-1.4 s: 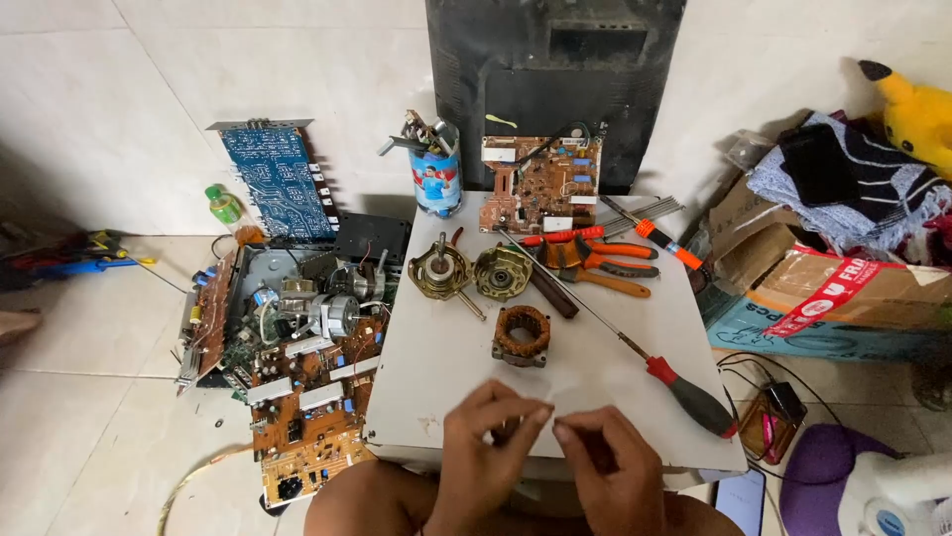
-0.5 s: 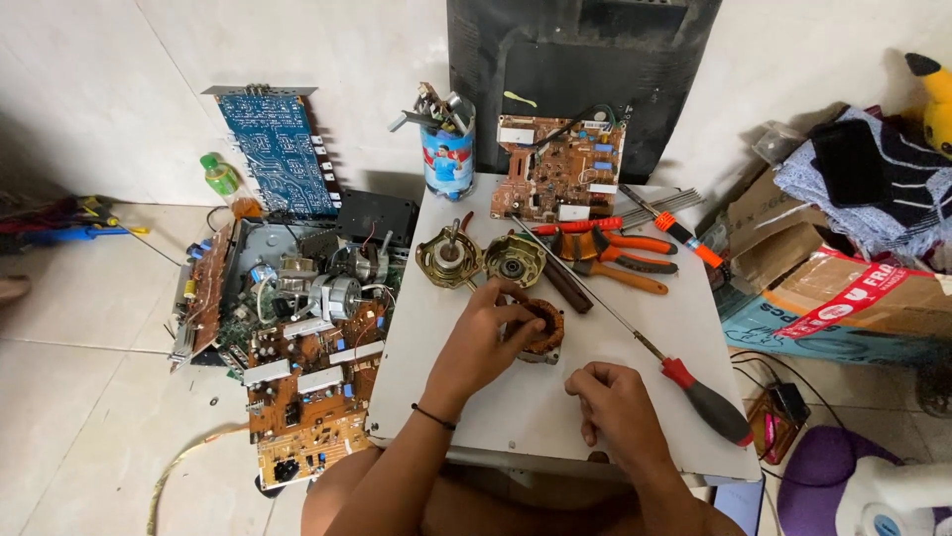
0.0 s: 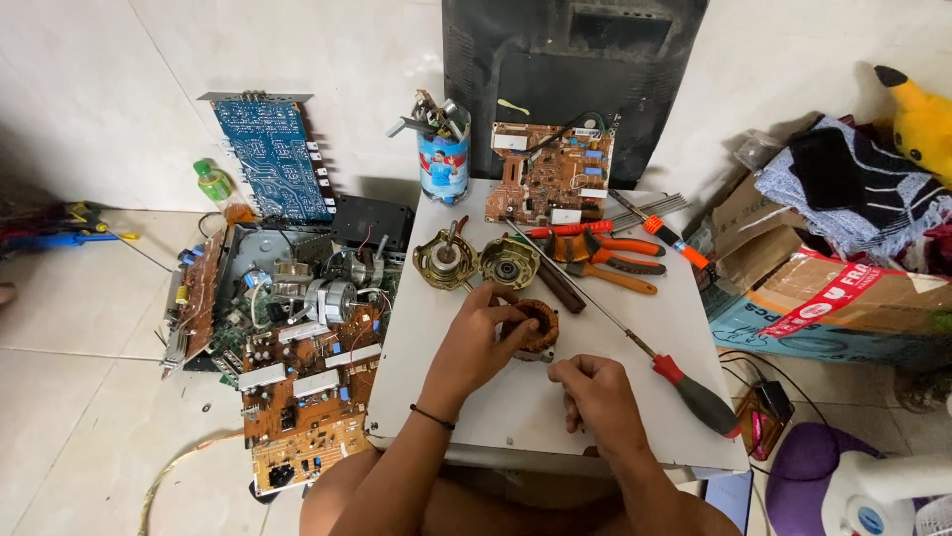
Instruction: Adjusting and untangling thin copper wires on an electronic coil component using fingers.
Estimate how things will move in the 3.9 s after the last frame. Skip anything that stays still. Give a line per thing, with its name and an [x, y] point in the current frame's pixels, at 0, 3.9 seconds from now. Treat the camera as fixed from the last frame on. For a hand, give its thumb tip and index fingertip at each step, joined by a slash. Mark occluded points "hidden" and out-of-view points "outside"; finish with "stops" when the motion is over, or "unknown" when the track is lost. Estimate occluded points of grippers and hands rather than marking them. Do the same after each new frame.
left hand: [530, 328]/[526, 321] [515, 341]/[517, 323]
right hand: [554, 369]/[555, 390] [587, 475]/[564, 465]

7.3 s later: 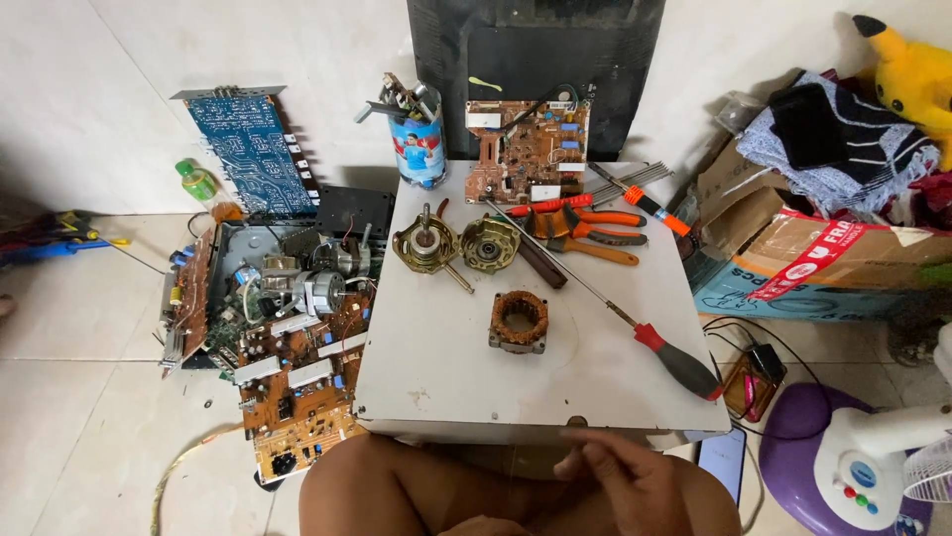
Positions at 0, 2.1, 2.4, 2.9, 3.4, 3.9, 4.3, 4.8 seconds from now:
right hand: [591, 447]/[566, 438] [530, 364]/[540, 383] [529, 362]/[540, 372] [530, 350]/[547, 355] [528, 349]/[549, 356] [533, 351]/[547, 352] [533, 349]/[546, 350] [540, 343]/[539, 346]

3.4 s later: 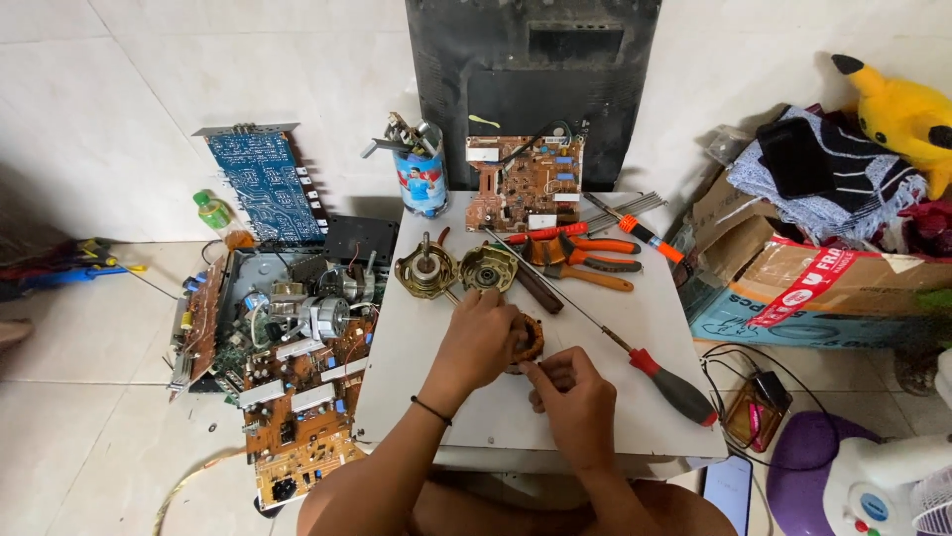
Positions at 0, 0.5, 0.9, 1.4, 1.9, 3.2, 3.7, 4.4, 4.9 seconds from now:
left hand: [512, 332]/[513, 332] [515, 163]/[515, 170] [539, 53]/[541, 27] [721, 58]/[684, 82] [796, 167]/[848, 126] [516, 379]/[512, 381] [519, 382]/[521, 387] [521, 406]/[518, 408] [522, 414]/[518, 417]
right hand: [522, 372]/[543, 379] [527, 374]/[541, 375] [528, 372]/[540, 373] [533, 365]/[534, 369] [531, 345]/[511, 364] unknown

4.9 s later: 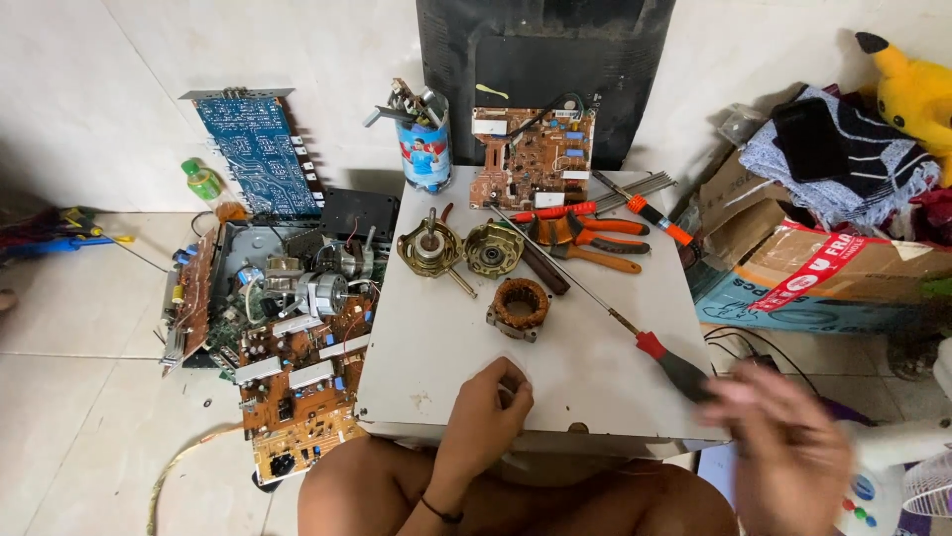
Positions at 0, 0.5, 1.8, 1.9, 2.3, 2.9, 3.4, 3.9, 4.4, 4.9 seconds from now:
left hand: [527, 392]/[523, 396] [527, 400]/[524, 403] [500, 326]/[476, 304] [505, 302]/[502, 285] [517, 307]/[514, 300] [516, 162]/[514, 164] [590, 73]/[566, 59] [643, 81]/[644, 55] [536, 351]/[576, 350] [525, 349]/[523, 363]
right hand: [732, 399]/[746, 368] [563, 365]/[564, 360] [535, 331]/[547, 329] [536, 331]/[547, 327] [533, 330]/[545, 328] [533, 333]/[542, 328] [532, 333]/[540, 327] [532, 330]/[536, 332] [531, 359]/[518, 347] [538, 474]/[530, 458]

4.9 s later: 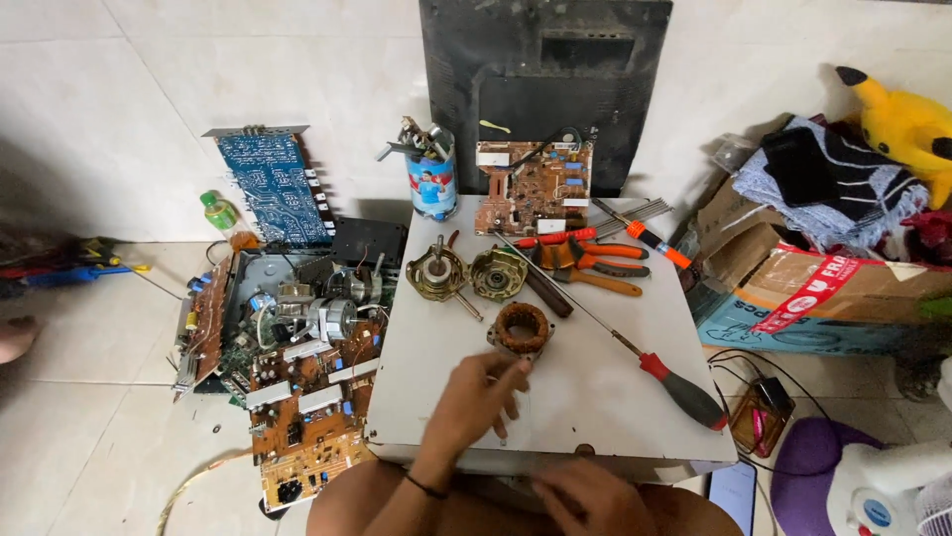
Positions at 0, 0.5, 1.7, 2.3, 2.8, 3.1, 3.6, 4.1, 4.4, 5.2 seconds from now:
left hand: [526, 370]/[524, 384] [531, 402]/[530, 400] [529, 424]/[525, 424] [531, 426]/[525, 426] [534, 430]/[531, 427] [535, 439]/[532, 411] [512, 335]/[512, 318] [517, 335]/[509, 336] [521, 337]/[509, 341] [522, 280]/[523, 278]
right hand: [542, 496]/[533, 480] [593, 518]/[596, 479] [567, 401]/[569, 391] [571, 386]/[573, 382] [561, 376]/[566, 370] [543, 374]/[550, 366] [535, 381]/[536, 364] [529, 390]/[527, 378] [528, 391]/[525, 378] [536, 381]/[539, 366]

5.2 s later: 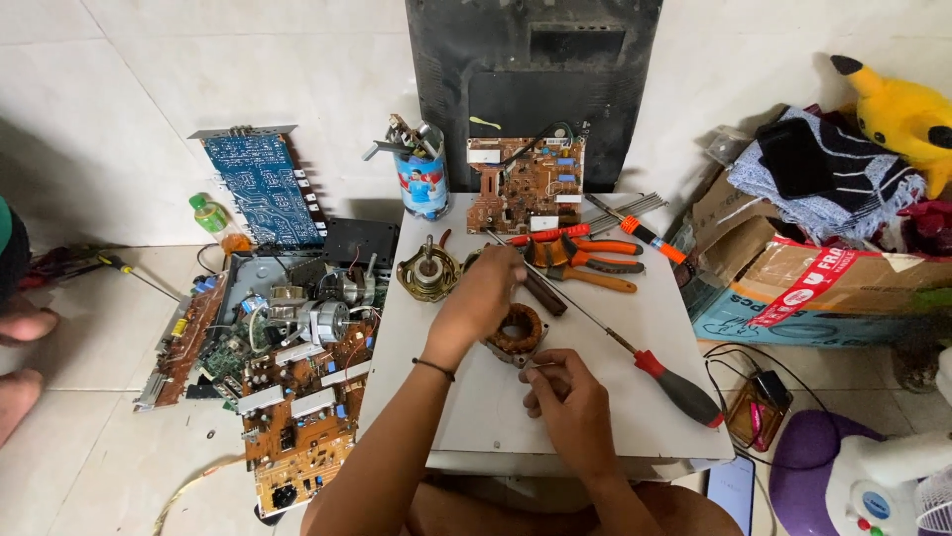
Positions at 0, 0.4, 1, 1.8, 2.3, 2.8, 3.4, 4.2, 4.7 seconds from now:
left hand: [515, 278]/[516, 275] [529, 181]/[527, 191] [462, 346]/[487, 357] [477, 387]/[495, 377] [514, 384]/[528, 390] [500, 388]/[517, 397] [503, 425]/[519, 439] [492, 460]/[503, 469] [495, 462]/[506, 471]
right hand: [531, 380]/[534, 364] [528, 377]/[535, 361] [532, 362]/[515, 372] [532, 464]/[521, 447] unknown

